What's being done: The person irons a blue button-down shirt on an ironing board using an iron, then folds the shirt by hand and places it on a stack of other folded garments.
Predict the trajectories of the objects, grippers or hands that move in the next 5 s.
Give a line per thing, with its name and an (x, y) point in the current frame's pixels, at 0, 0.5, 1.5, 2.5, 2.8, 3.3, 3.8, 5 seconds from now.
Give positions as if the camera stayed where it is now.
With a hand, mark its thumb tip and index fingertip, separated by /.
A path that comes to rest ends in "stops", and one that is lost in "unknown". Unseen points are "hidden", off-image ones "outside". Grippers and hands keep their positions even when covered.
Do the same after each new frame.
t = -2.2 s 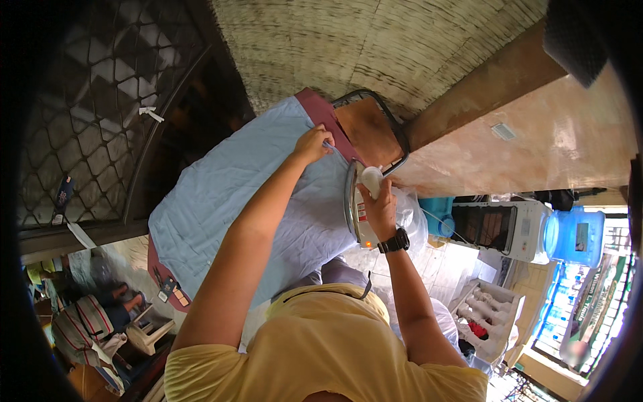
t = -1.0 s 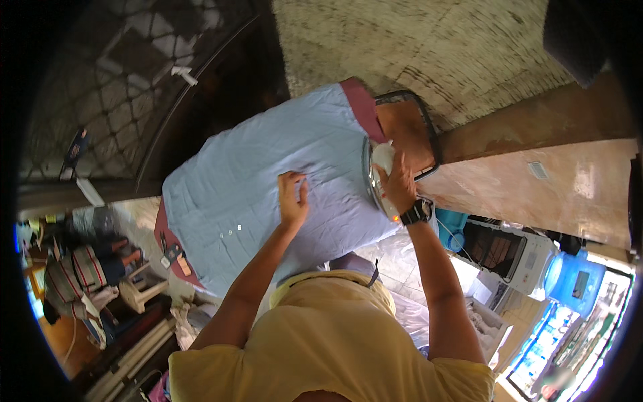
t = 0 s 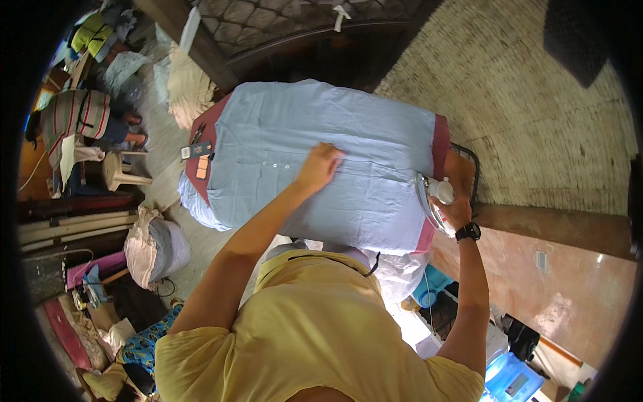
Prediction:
white clothes iron: (437, 201) (428, 196) (465, 193) stops
blue button-down shirt: (321, 169) (327, 162) (329, 160) stops
left hand: (335, 160)/(338, 155) (384, 170)/(383, 168) (382, 174)/(381, 170) stops
right hand: (432, 199)/(445, 189) (427, 200)/(440, 189) (436, 178)/(447, 177) (381, 180)/(386, 178) (380, 176)/(385, 176) (383, 177)/(390, 179) (383, 177)/(390, 180) (372, 185)/(386, 176)

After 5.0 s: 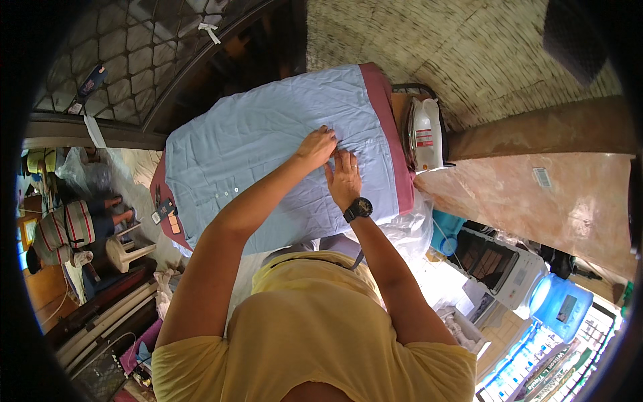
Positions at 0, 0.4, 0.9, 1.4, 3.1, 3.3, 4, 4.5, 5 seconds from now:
left hand: (330, 150)/(328, 146) (329, 150)/(330, 143) (331, 148)/(335, 139) (341, 175)/(331, 149) (348, 173)/(342, 148) (347, 173)/(341, 149) (350, 174)/(348, 149) (346, 163)/(347, 146) (346, 157)/(351, 142)
right hand: (326, 166)/(336, 152) (330, 168)/(338, 155) (336, 160)/(338, 149) (345, 154)/(342, 143) (352, 136)/(348, 133) (348, 141)/(346, 138) (360, 139)/(357, 136) (353, 168)/(351, 158) (355, 158)/(355, 146)

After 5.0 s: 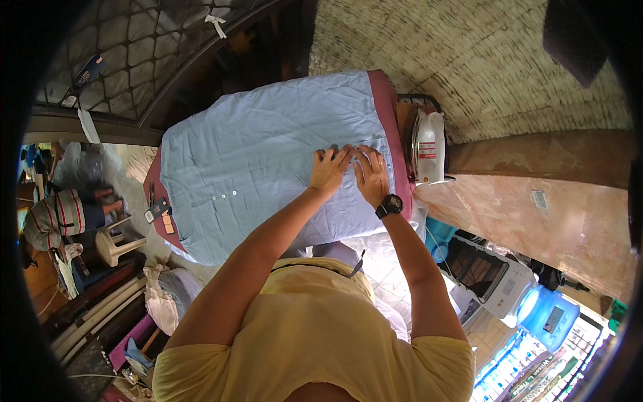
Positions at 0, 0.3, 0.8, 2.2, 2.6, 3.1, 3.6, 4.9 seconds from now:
white clothes iron: (429, 148) (429, 148) (437, 152) (380, 171) (374, 168) (376, 170) (375, 159) (374, 162)
blue button-down shirt: (274, 163) (273, 163) (273, 163) (274, 165) (264, 173) (269, 177) (272, 172) (273, 164)
left hand: (347, 164)/(353, 149) (347, 166)/(355, 149) (350, 167)/(355, 146) (330, 149)/(324, 140) (294, 150)/(289, 144) (202, 200)/(195, 204) (187, 190)/(185, 198) (327, 152)/(327, 149)
right hand: (356, 166)/(357, 154) (366, 164)/(372, 148) (434, 131)/(445, 138) (376, 175)/(391, 161) (372, 173)/(386, 157) (374, 174)/(386, 157) (377, 169)/(388, 151) (373, 179)/(387, 162)

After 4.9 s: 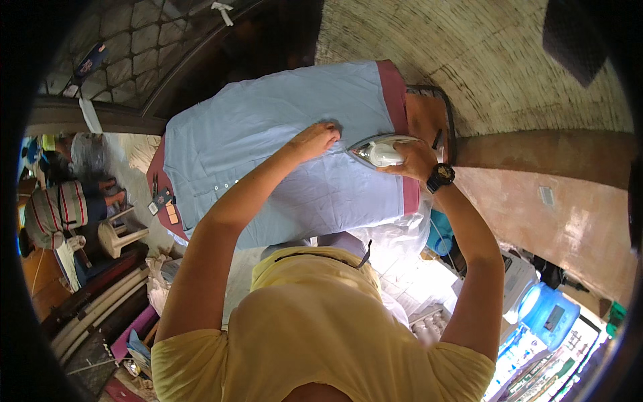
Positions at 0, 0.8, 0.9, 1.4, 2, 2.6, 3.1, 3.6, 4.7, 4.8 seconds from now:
white clothes iron: (383, 152) (380, 152) (379, 151) (377, 150) (369, 145) (368, 147) (370, 144) (373, 144) (353, 145) (351, 144)
left hand: (335, 142)/(335, 139) (330, 143)/(332, 130) (331, 142)/(334, 131) (330, 139)/(331, 137) (320, 131)/(317, 124) (202, 192)/(193, 196) (191, 187)/(184, 191) (191, 188)/(182, 194) (191, 178)/(190, 184) (191, 177)/(189, 184)
right hand: (381, 169)/(395, 152) (376, 169)/(392, 152) (375, 168)/(391, 152) (375, 167)/(389, 151) (365, 159)/(381, 145) (365, 157)/(378, 139) (368, 155)/(381, 138) (370, 154)/(384, 138) (355, 157)/(368, 136) (354, 155)/(366, 134)

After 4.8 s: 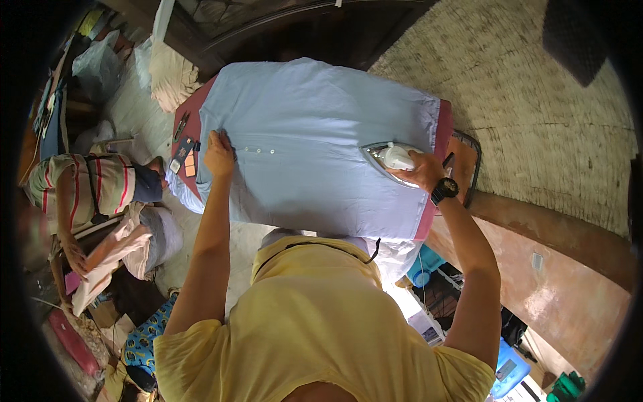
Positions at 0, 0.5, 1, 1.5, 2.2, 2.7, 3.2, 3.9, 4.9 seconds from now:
white clothes iron: (395, 162) (393, 171) (346, 160) (294, 144) (240, 136) (261, 131) (298, 176) (249, 176) (245, 184)
left hand: (224, 132)/(218, 138) (226, 130)/(220, 137) (228, 129)/(220, 136) (229, 130)/(218, 136) (214, 150)/(211, 151) (230, 161)/(221, 162) (222, 160)/(217, 160) (221, 162)/(224, 153) (222, 154)/(218, 151)
right hand: (395, 172)/(410, 158) (387, 183)/(403, 170) (339, 172)/(355, 156) (290, 152)/(308, 134) (236, 144)/(249, 121) (254, 142)/(274, 123) (293, 188)/(306, 170) (233, 182)/(255, 174) (226, 179)/(242, 182)

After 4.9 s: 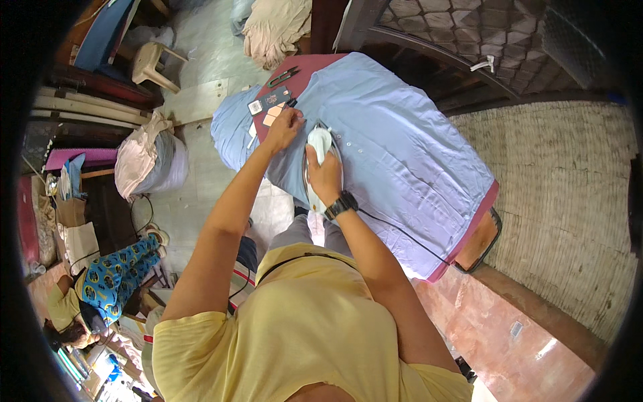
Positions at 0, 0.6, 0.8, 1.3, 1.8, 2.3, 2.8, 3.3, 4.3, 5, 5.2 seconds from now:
white clothes iron: (321, 164) (332, 185) (331, 184) (333, 178) (344, 193) (373, 202) (431, 210) (455, 235) (483, 247) (482, 254) (482, 254)
left hand: (303, 123)/(299, 118) (308, 126)/(302, 117) (319, 140)/(329, 127) (320, 142)/(330, 124) (335, 144)/(348, 129) (337, 145)/(349, 130) (378, 178)/(378, 174) (372, 173)/(371, 172) (360, 156)/(375, 160) stops
right hand: (309, 149)/(316, 160) (322, 171)/(321, 175) (323, 170)/(323, 173) (324, 163)/(320, 177) (338, 174)/(337, 184) (371, 187)/(373, 198) (427, 204)/(431, 213) (460, 222)/(462, 229) (489, 234)/(494, 241) (378, 175)/(377, 174) (378, 177)/(377, 175)

